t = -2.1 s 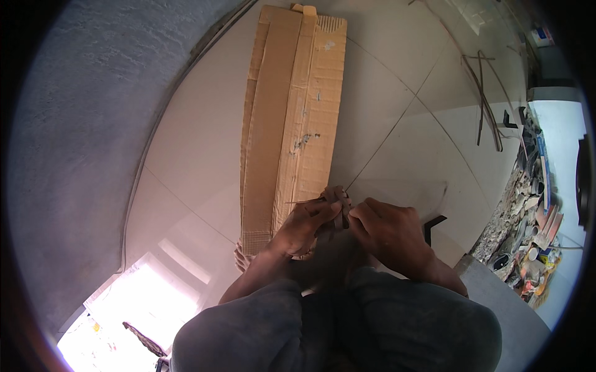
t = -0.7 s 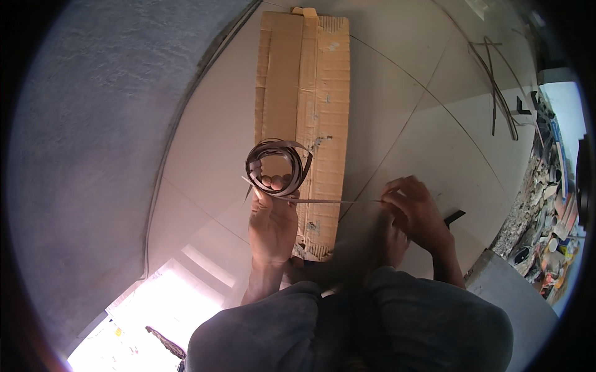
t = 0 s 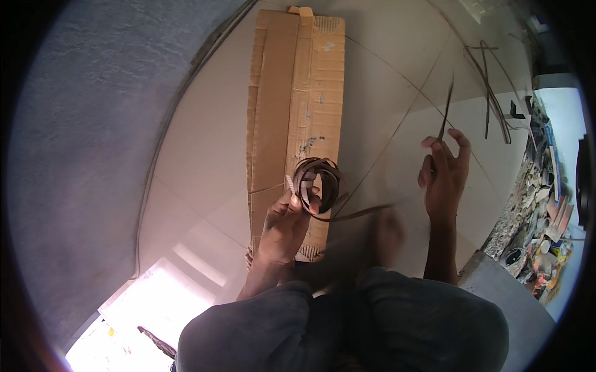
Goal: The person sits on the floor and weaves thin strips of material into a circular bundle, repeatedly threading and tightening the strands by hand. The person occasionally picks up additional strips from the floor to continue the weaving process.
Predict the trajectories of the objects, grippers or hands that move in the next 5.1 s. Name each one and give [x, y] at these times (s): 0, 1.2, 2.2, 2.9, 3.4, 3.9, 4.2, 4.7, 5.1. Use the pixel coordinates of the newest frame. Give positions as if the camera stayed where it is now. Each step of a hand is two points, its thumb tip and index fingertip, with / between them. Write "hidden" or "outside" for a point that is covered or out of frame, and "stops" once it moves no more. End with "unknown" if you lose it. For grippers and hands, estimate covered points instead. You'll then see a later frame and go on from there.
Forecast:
coiled bundle of brown strips: [316, 185] [350, 201] [371, 206] [347, 198] [340, 187] [344, 183] [351, 185] [328, 178] [345, 187]
left hand: [290, 198]/[310, 189] [347, 217]/[353, 208] [355, 217]/[362, 211] [340, 204]/[348, 196] [337, 198]/[334, 183] [340, 197]/[334, 185] [351, 204]/[349, 197] [336, 207]/[338, 191] [350, 196]/[341, 187]
right hand: [437, 146]/[434, 136] [371, 208]/[377, 192] [486, 224]/[474, 185] [379, 223]/[381, 221] [365, 202]/[370, 202] [359, 198]/[370, 185] [359, 199]/[375, 185] [330, 199]/[330, 187] [315, 281]/[305, 280]

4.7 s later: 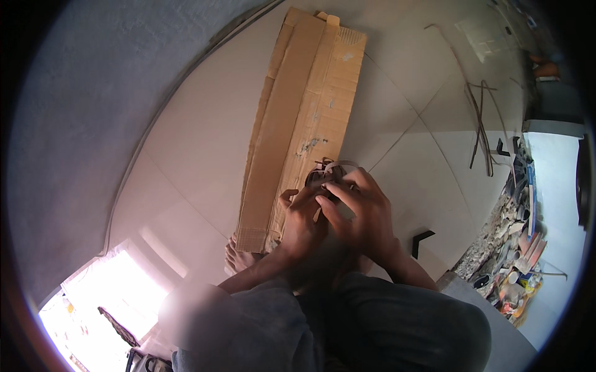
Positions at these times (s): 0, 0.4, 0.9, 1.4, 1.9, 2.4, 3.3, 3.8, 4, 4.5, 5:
coiled bundle of brown strips: [326, 179] [345, 189] [348, 182] [315, 164] [323, 184] [345, 196] [356, 202] [334, 192] [336, 201] [350, 202] [356, 207]
left hand: [328, 209]/[332, 193] [344, 200]/[334, 190] [341, 191]/[341, 183] [297, 182]/[306, 171] [307, 204]/[317, 197] [337, 211]/[326, 179] [351, 222]/[354, 198] [329, 223]/[328, 204] [333, 217]/[335, 210] [337, 217]/[343, 200] [341, 216]/[346, 200]
right hand: [328, 199]/[330, 187] [312, 276]/[306, 274] [290, 289]/[281, 283] [372, 204]/[357, 179] [344, 208]/[343, 204] [357, 202]/[361, 197] [392, 201]/[393, 193] [333, 217]/[329, 204] [336, 211]/[337, 202] [375, 168]/[378, 165] [381, 162]/[376, 166]

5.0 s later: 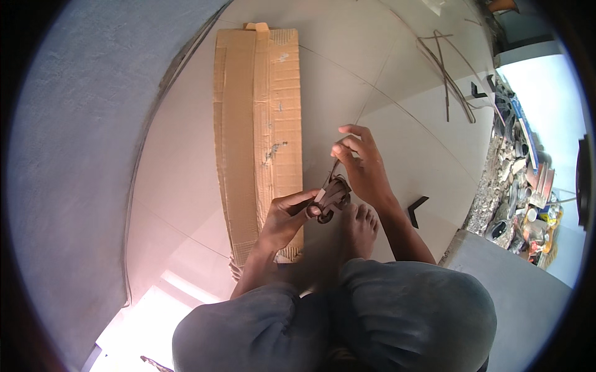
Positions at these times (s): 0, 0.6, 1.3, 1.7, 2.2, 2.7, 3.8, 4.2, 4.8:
coiled bundle of brown strips: [331, 197] [337, 210] [335, 219] [326, 219] [335, 217] [309, 215] [294, 195] [269, 187] [279, 179]
bunch of long brown strips: [445, 74] [445, 74] [445, 74] [445, 74] [445, 74] [445, 74] [399, 105] [394, 111] [393, 120]
left hand: [318, 209]/[320, 193] [322, 220]/[327, 206] [320, 240]/[325, 218] [316, 233]/[319, 212] [321, 229]/[317, 202] [295, 216]/[292, 200] [274, 195]/[276, 182] [279, 195]/[267, 178] [275, 206]/[271, 179]
right hand: [340, 147]/[338, 153] [341, 168]/[333, 178] [331, 163]/[328, 169] [328, 158]/[326, 161] [330, 153]/[327, 158] [388, 94]/[408, 78] [414, 163]/[415, 156] [400, 159]/[399, 145] [346, 199]/[336, 188]

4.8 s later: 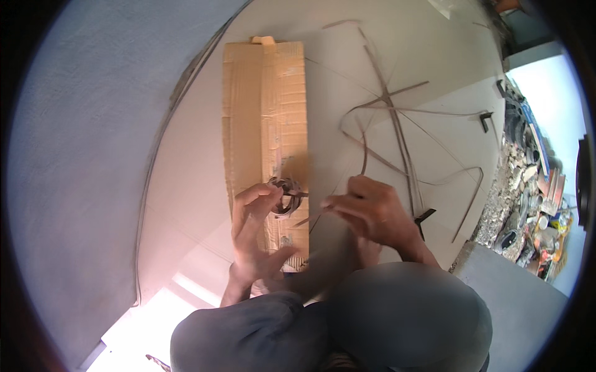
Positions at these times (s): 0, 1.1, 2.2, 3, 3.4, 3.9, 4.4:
bunch of long brown strips: [391, 135] [371, 104] [360, 83] [361, 85] [388, 98] [406, 109] [396, 119]
left hand: [270, 222]/[270, 195] [315, 200]/[326, 209] [290, 198]/[300, 206] [292, 184]/[302, 195] [312, 203]/[319, 216] [307, 200]/[313, 209] [312, 210]/[317, 222]
right hand: [345, 213]/[335, 203] [408, 241]/[400, 236] [411, 136]/[422, 129] [452, 194]/[446, 199] [446, 134]/[443, 142] [438, 139]/[434, 149] [436, 130]/[435, 141]

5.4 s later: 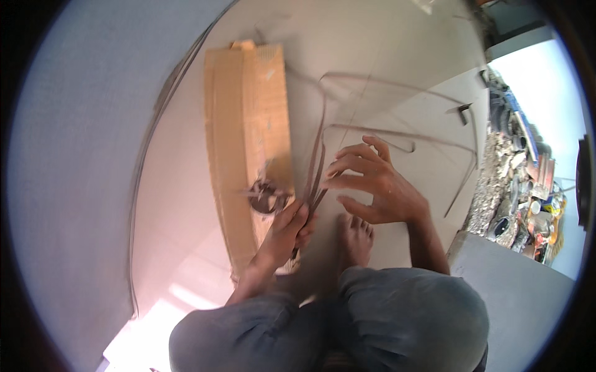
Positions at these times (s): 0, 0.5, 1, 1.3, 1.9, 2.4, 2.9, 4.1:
bunch of long brown strips: [328, 130] [320, 142] [322, 143] [325, 156] [334, 146] [347, 139] [360, 146] [304, 236]
left hand: [303, 206]/[312, 217] [301, 212]/[313, 223] [300, 215]/[314, 226] [304, 220]/[322, 230] [305, 227]/[320, 239] [303, 233]/[316, 244] [305, 253]/[314, 258] [232, 203]/[234, 190]
right hand: [349, 188]/[332, 176] [336, 184]/[325, 183] [327, 197]/[302, 193] [327, 203]/[305, 199] [338, 186]/[315, 182] [339, 187]/[325, 185] [337, 199]/[322, 196] [310, 248]/[317, 243]

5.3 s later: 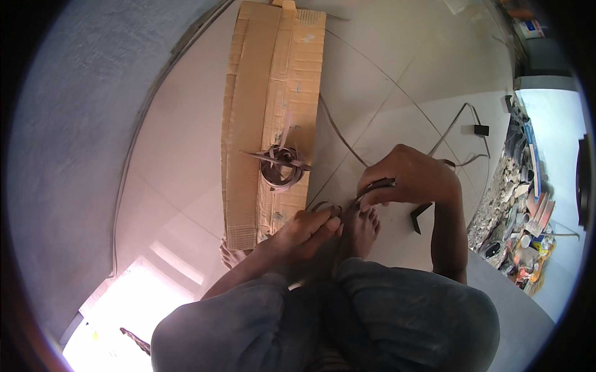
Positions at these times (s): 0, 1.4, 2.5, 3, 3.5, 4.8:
bunch of long brown strips: [372, 186] [329, 176] [334, 136] [322, 196] [315, 183] [329, 215]
left hand: [336, 220]/[336, 224] [276, 191]/[281, 221] [279, 179]/[287, 207] [272, 202]/[280, 235] [221, 192]/[229, 221] [313, 223]/[309, 216]
right hand: [367, 202]/[371, 197] [342, 178]/[336, 164] [420, 165]/[411, 126] [320, 198]/[316, 181] [330, 191]/[336, 187] [350, 222]/[342, 207]

